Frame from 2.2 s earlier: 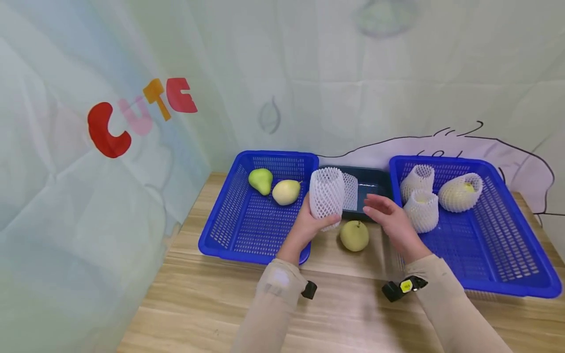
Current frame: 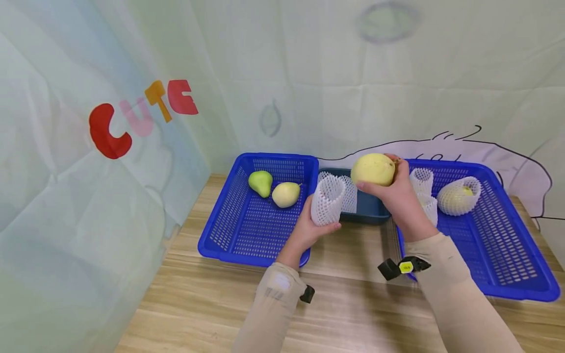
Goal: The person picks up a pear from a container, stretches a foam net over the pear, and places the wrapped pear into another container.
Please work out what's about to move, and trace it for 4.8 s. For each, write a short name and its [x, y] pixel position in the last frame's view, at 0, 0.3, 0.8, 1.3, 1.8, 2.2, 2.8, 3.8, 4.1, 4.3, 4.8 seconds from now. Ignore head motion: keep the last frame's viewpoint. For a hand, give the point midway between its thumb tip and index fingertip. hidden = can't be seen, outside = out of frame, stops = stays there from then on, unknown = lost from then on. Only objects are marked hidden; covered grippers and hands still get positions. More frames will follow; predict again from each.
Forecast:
yellow pear: [373, 171] [357, 164] [343, 176] [339, 182] [333, 185] [330, 190] [329, 194] [329, 205] [329, 205] [327, 208] [328, 216]
white foam net sleeve: [328, 200] [327, 201] [327, 206] [325, 207] [326, 204] [324, 207] [327, 208] [329, 217] [329, 217] [329, 219] [328, 221]
right hand: [361, 170] [347, 161] [332, 170] [327, 173] [323, 177] [319, 182] [324, 174] [327, 182] [329, 182] [325, 187] [321, 195]

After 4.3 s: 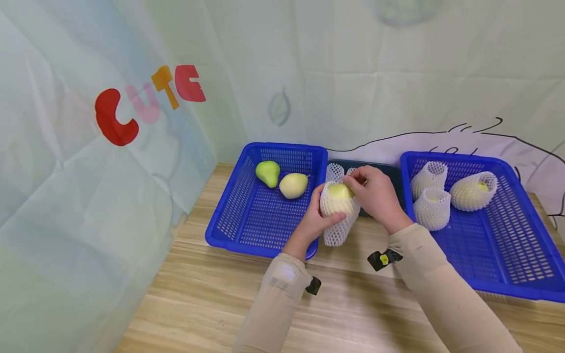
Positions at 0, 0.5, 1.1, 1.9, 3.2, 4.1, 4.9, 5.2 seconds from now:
yellow pear: [338, 202] [339, 210] [345, 199] [339, 204] [435, 168] [478, 217] stops
white foam net sleeve: [338, 213] [337, 215] [343, 201] [339, 204] [434, 167] [478, 214] stops
right hand: [336, 180] [330, 189] [343, 176] [335, 181] [416, 171] [466, 207] [472, 201] [443, 186]

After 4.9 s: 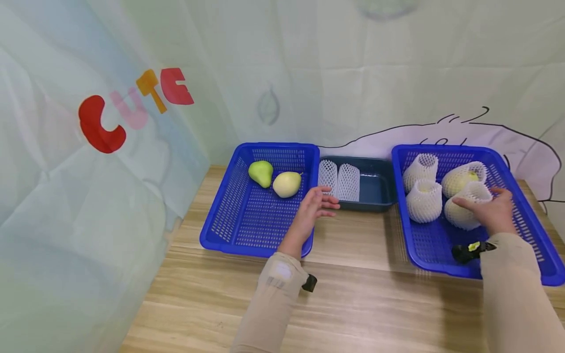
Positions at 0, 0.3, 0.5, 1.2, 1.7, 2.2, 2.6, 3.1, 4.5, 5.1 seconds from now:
yellow pear: [287, 184] [287, 184] [287, 184] [287, 184] [291, 182] [290, 192] [289, 183] [313, 168] [358, 202] [359, 224]
left hand: [315, 190] [315, 191] [317, 191] [284, 158] [281, 178] [278, 186] [281, 181] [304, 166] [349, 199] [350, 222]
right hand: [464, 192] [435, 178] [395, 192] [389, 202] stops

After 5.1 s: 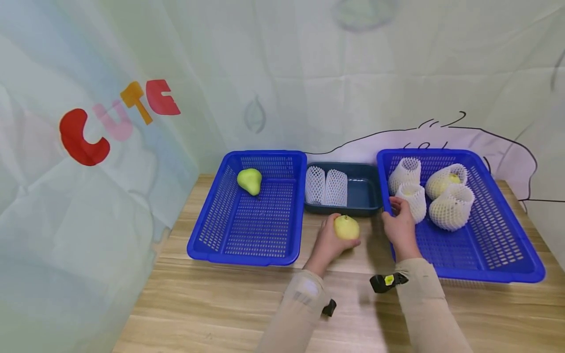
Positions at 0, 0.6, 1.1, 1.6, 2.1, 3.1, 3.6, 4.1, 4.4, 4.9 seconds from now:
white foam net sleeve: [335, 187] [335, 187] [335, 187] [335, 187] [331, 188] [329, 203] [338, 204] [335, 198] [308, 190] [292, 190]
left hand: [338, 226] [338, 228] [326, 204] [294, 217] [295, 218] [314, 199] [306, 200] [321, 202] [299, 196] [287, 193]
right hand: [376, 205] [377, 205] [377, 205] [344, 168] [335, 188] [332, 199] [344, 203] [335, 201] [338, 206] [332, 231]

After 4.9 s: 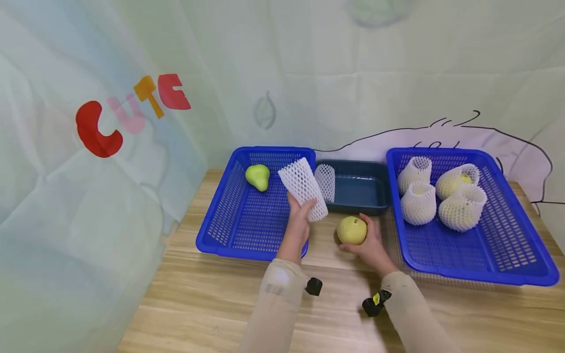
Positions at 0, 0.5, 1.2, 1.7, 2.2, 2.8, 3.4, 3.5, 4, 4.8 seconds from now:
yellow pear: [351, 230] [353, 230] [336, 230] [333, 219] [334, 211] [331, 207] [332, 203] stops
white foam net sleeve: [303, 188] [307, 191] [301, 187] [307, 184] [319, 188] [326, 189] [329, 191] [329, 191] [331, 194] [334, 195]
left hand: [296, 190] [301, 189] [288, 185] [300, 187] [315, 197] [320, 202] stops
right hand: [340, 228] [342, 231] [325, 227] [325, 217] [330, 206] [329, 200] [333, 199] stops

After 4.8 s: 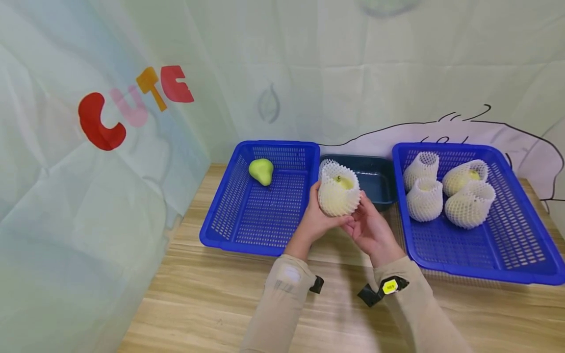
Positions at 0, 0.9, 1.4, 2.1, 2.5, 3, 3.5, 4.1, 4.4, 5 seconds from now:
yellow pear: [339, 195] [337, 193] [338, 193] [402, 187] [437, 233] [430, 237] [433, 243] stops
white foam net sleeve: [339, 191] [337, 188] [338, 188] [402, 183] [436, 231] [429, 234] [433, 242] stops

